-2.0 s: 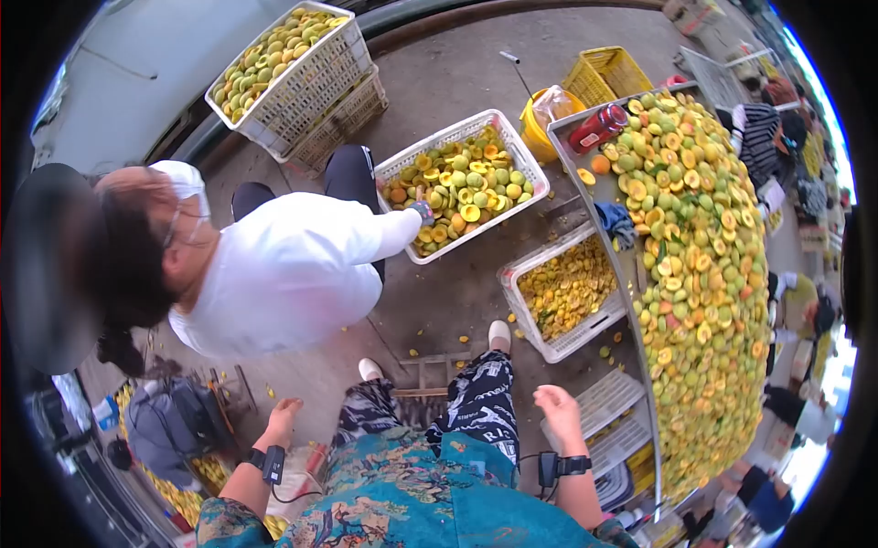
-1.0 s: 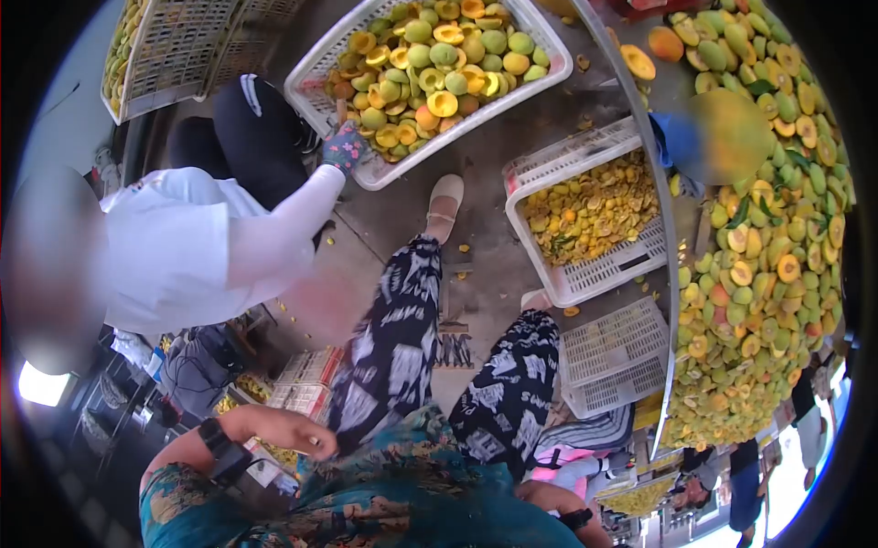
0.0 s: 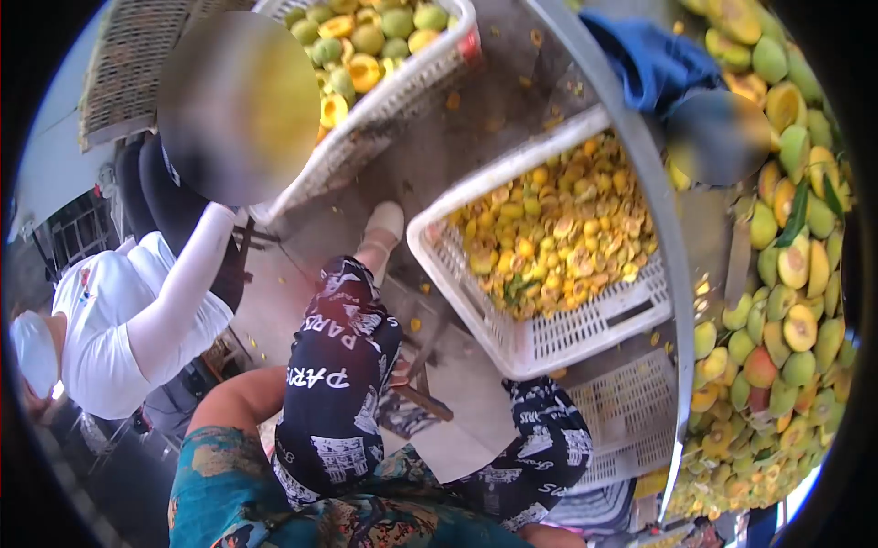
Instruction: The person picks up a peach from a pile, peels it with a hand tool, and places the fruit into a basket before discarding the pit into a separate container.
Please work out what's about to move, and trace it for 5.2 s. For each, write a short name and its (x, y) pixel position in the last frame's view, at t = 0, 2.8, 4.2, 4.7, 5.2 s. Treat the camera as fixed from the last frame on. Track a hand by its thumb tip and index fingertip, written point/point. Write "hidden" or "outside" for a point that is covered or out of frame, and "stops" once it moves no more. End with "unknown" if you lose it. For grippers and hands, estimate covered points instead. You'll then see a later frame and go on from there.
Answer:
blue work glove: (650, 62) (650, 62) (720, 263) (456, 382) (452, 408)
right hand: (510, 543)/(505, 540) (577, 495)/(587, 497) (559, 430)/(563, 408) (455, 456)/(483, 449) (482, 472)/(484, 448)

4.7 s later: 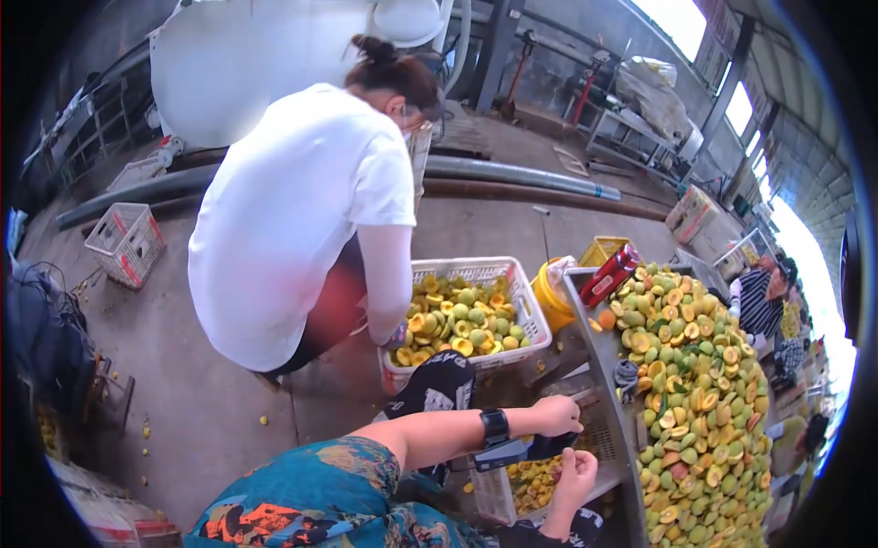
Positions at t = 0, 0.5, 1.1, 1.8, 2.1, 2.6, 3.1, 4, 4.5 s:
blue work glove: (551, 443) (557, 449) (536, 468) (537, 472) (533, 473) (562, 492) (573, 461) (607, 441) (605, 463)
left hand: (581, 430)/(568, 427) (580, 427)/(566, 435) (569, 447)/(553, 448) (557, 459)/(545, 453) (558, 459)/(551, 451) (558, 485)/(557, 479) (575, 470)/(575, 475) (599, 453)/(600, 458) (587, 472)/(584, 475)
right hand: (571, 450)/(576, 455) (575, 474)/(566, 474) (549, 458)/(554, 458) (563, 471)/(559, 468) (556, 466)/(553, 465) (578, 471)/(568, 470) (591, 454)/(588, 456) (608, 445)/(606, 445) (593, 451)/(593, 449)

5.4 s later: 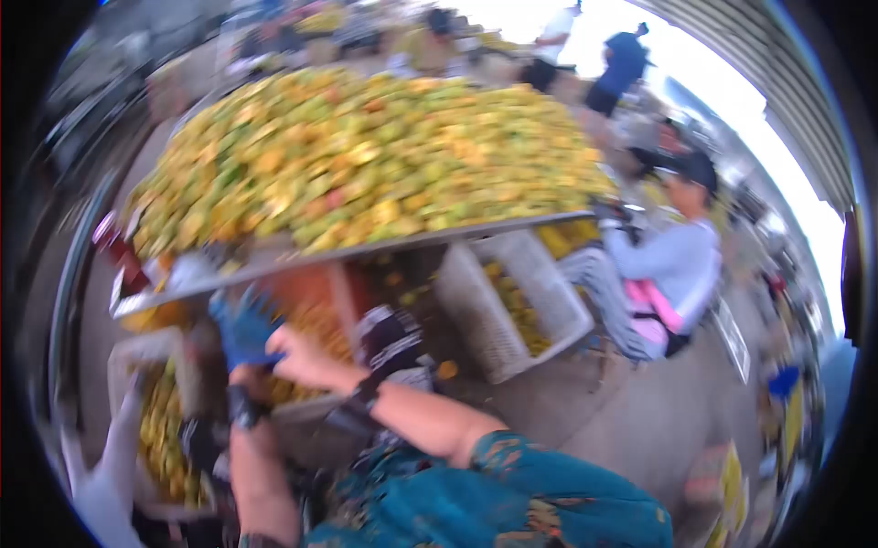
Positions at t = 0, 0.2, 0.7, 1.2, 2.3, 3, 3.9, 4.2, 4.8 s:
blue work glove: (244, 326) (239, 339) (227, 356) (209, 327) (206, 376) (191, 358) (136, 391) (253, 380) (271, 390)
grey work glove: (218, 253) (218, 253) (218, 253) (218, 253) (218, 253) (222, 250) (283, 299) (289, 344) (307, 367)
left hand: (221, 303)/(258, 284) (199, 315)/(238, 293) (196, 328)/(223, 304) (207, 287)/(210, 283) (221, 343)/(225, 332) (182, 323)/(189, 314) (118, 354)/(121, 339) (266, 342)/(271, 339) (297, 357)/(301, 357)
right hand: (275, 365)/(272, 350) (275, 364)/(280, 353) (268, 413)/(279, 410) (245, 386)/(252, 374) (194, 362)/(200, 361) (210, 252)/(218, 253) (284, 279)/(289, 270) (297, 336)/(303, 327) (316, 360)/(321, 353)

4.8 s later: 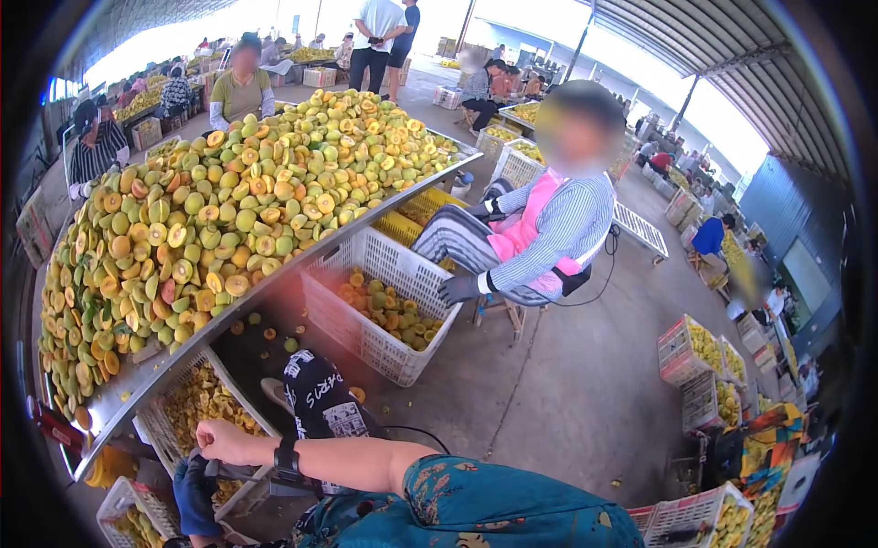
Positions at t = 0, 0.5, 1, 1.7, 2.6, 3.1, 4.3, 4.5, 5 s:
blue work glove: (193, 496) (180, 514) (188, 509) (202, 501) (208, 500) (207, 503) (169, 547) (196, 526) (210, 516)
grey work glove: (209, 463) (221, 466) (230, 468) (222, 467) (223, 469) (221, 466) (215, 471) (215, 469) (219, 475)
left hand: (195, 458)/(200, 456) (164, 489)/(168, 483) unknown
right hand: (205, 455)/(206, 447) (214, 456)/(216, 451) (230, 457)/(231, 452) (218, 457)/(221, 450) (214, 456)/(217, 449) (214, 453)/(217, 447) (208, 458)/(212, 453) stops

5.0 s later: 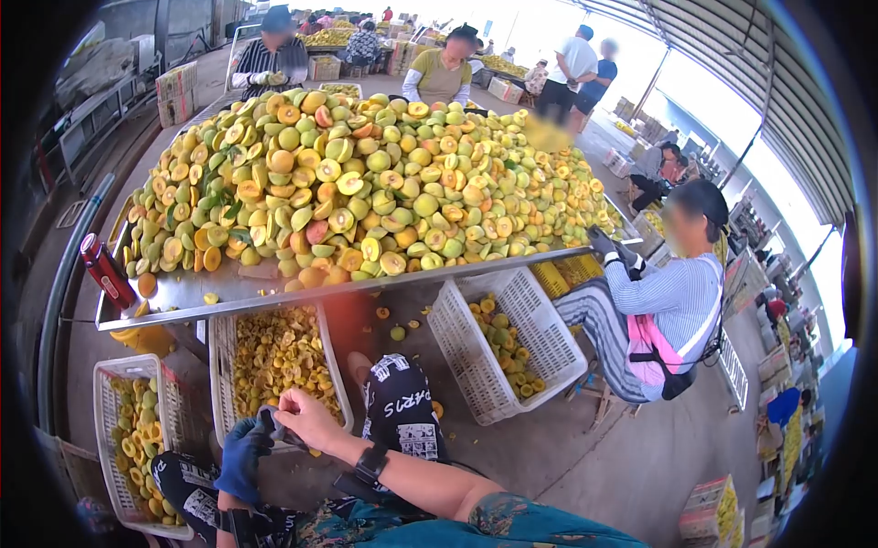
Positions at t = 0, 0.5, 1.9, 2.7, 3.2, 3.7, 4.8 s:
blue work glove: (243, 459) (227, 458) (252, 467) (290, 474) (220, 478) (223, 478) (244, 466)
grey work glove: (279, 429) (250, 417) (259, 415) (288, 404) (227, 438) (247, 442) (234, 394)
left hand: (262, 421)/(266, 426) (229, 427)/(232, 428) (259, 428)/(264, 423) (297, 442)/(303, 438) (218, 454)/(216, 439) (223, 455)/(221, 446) (260, 442)/(260, 438)
right hand: (276, 413)/(283, 412) (280, 419)/(274, 421) (267, 403)/(260, 406) (292, 377)/(283, 390) (226, 441)/(217, 443) (251, 449)/(234, 441) (258, 352)/(213, 361)

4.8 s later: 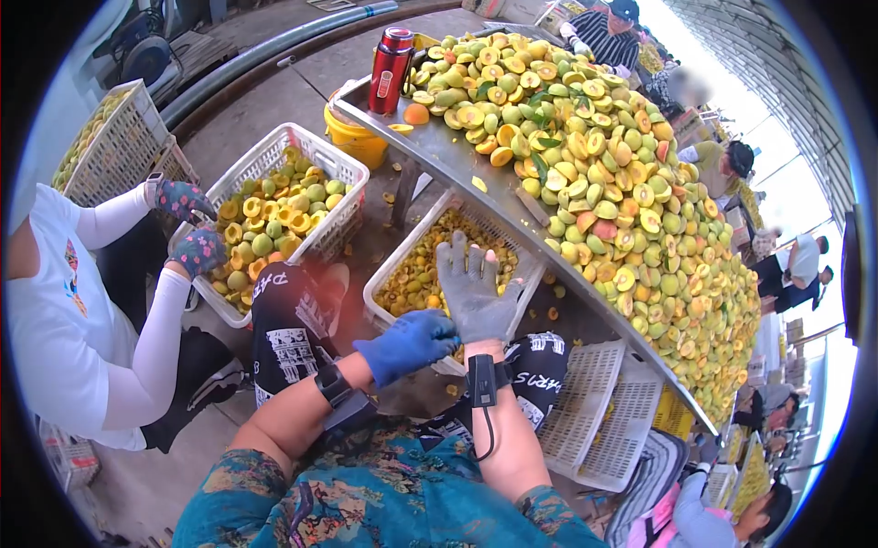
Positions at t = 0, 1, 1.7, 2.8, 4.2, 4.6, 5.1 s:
blue work glove: (407, 345) (401, 334) (404, 328) (411, 344) (403, 324) (405, 315) (456, 134)
grey work glove: (475, 290) (462, 320) (446, 324) (495, 315) (480, 289) (510, 270) (591, 232)
left hand: (452, 344)/(449, 338) (458, 355)/(455, 327) (431, 341)/(442, 323) (484, 340)/(478, 334) (447, 341)/(444, 333) (445, 302)/(443, 305) (486, 128)/(476, 104)
right hand: (525, 280)/(494, 253) (421, 320)/(421, 317) (422, 326)/(420, 303) (496, 270)/(479, 281) (474, 237)/(463, 249) (505, 224)/(497, 234) (605, 200)/(594, 203)

